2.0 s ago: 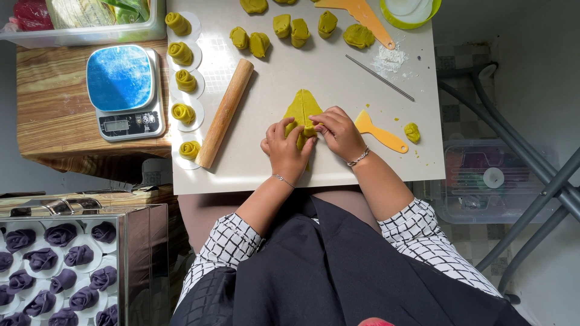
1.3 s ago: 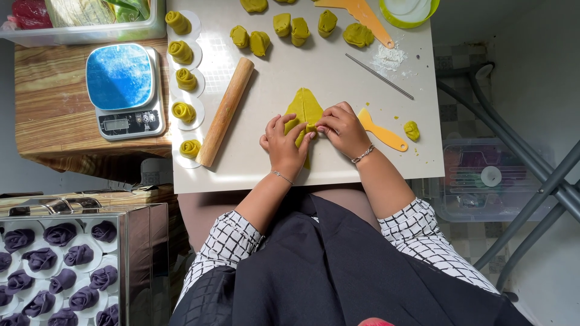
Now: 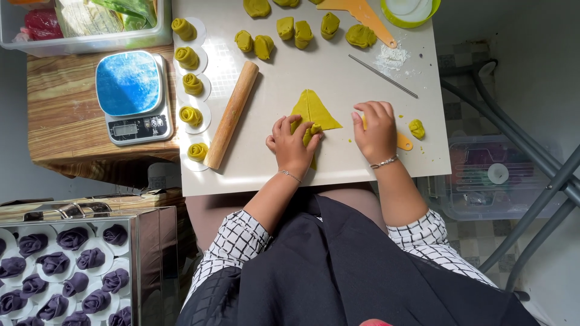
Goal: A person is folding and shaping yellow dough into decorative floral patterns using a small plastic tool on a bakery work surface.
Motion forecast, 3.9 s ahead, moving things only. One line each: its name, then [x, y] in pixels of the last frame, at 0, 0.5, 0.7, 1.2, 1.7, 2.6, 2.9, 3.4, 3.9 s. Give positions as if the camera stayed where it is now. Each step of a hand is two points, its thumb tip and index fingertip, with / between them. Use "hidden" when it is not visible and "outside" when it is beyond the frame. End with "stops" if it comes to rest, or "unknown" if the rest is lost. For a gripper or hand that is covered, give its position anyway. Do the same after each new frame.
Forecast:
small yellow-orange plastic scraper: [399, 139] [379, 125] [373, 134] [335, 139] [332, 141] [360, 146] [390, 135] stops
right hand: [355, 113]/[355, 108] [392, 141]/[398, 130] [385, 136]/[386, 135] [351, 149]/[344, 145] [336, 152]/[341, 147] [367, 151]/[381, 150] [403, 135]/[415, 136] [355, 139]/[338, 129] [340, 145]/[324, 131]

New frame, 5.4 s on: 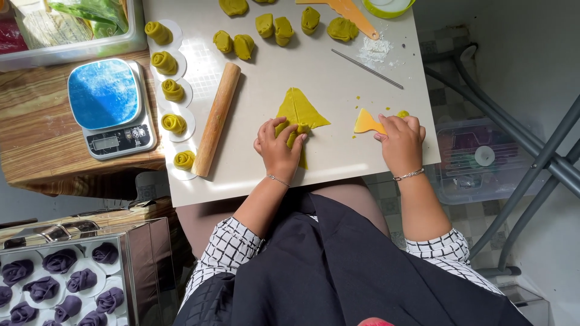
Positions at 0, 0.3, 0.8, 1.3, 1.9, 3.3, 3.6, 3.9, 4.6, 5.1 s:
right hand: [376, 133]/[381, 120] [392, 131]/[388, 127] [363, 133]/[375, 119] [356, 129]/[364, 122] [410, 120]/[412, 118] [313, 141]/[303, 122] [313, 138]/[301, 119] [302, 134]/[300, 120] [307, 134]/[310, 124] [308, 132]/[307, 123]

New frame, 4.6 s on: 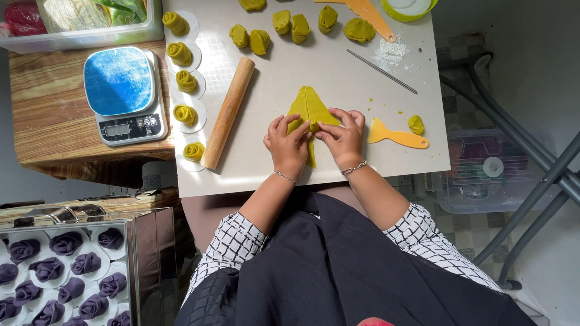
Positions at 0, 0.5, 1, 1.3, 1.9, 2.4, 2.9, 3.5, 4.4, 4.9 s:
right hand: [317, 133]/[321, 123] [319, 131]/[319, 122] [329, 132]/[315, 119] [328, 131]/[315, 119] [315, 133]/[319, 118] [328, 131]/[316, 138] [328, 131]/[318, 138] [338, 128]/[320, 123] [330, 131]/[315, 119] [332, 129]/[316, 123]

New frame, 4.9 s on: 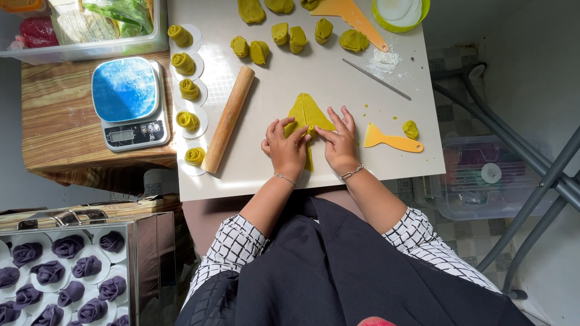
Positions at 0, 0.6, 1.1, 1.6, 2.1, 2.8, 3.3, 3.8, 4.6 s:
right hand: [331, 135]/[314, 129] [315, 138]/[315, 127] stops

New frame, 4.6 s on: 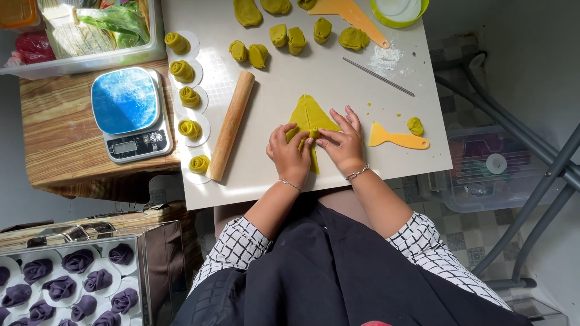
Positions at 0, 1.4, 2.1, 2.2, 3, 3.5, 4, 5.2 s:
small yellow-orange plastic scraper: [396, 138] [396, 138] [396, 138] [396, 138] [390, 138] [378, 138] [364, 142] [337, 113]
left hand: [309, 139]/[307, 137] [304, 141]/[310, 134] [300, 142]/[307, 139] [301, 143]/[308, 139] [299, 143]/[305, 134] [295, 144]/[300, 129] [305, 120]/[302, 99] [302, 115]/[293, 101]
right hand: [317, 140]/[320, 129] [317, 134]/[318, 126] [316, 139]/[319, 127] [317, 140]/[319, 128] [398, 142]/[401, 132] [383, 144]/[384, 138] [375, 150]/[373, 142] [340, 112]/[336, 108]

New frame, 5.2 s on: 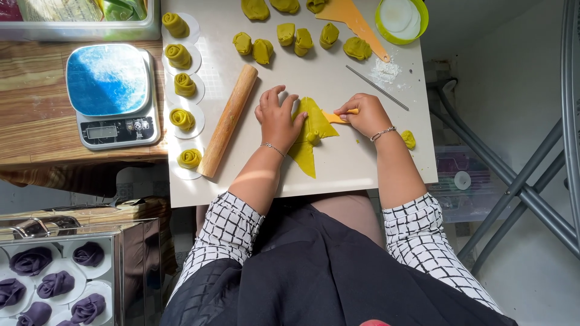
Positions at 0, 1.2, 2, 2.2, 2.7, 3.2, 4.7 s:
small yellow-orange plastic scraper: [339, 117] [328, 103] [371, 113] stops
left hand: [304, 115]/[296, 100] [312, 120]/[308, 114] [309, 114]/[314, 111] [313, 109]/[316, 106] [318, 113]/[318, 100] [319, 112]/[324, 95] [286, 105]/[296, 92]
right hand: [342, 116]/[339, 112] [344, 98]/[339, 103] [326, 126]/[326, 116] [325, 127]/[327, 123] [330, 132]/[333, 115] [333, 135]/[338, 120] [375, 120]/[379, 108]

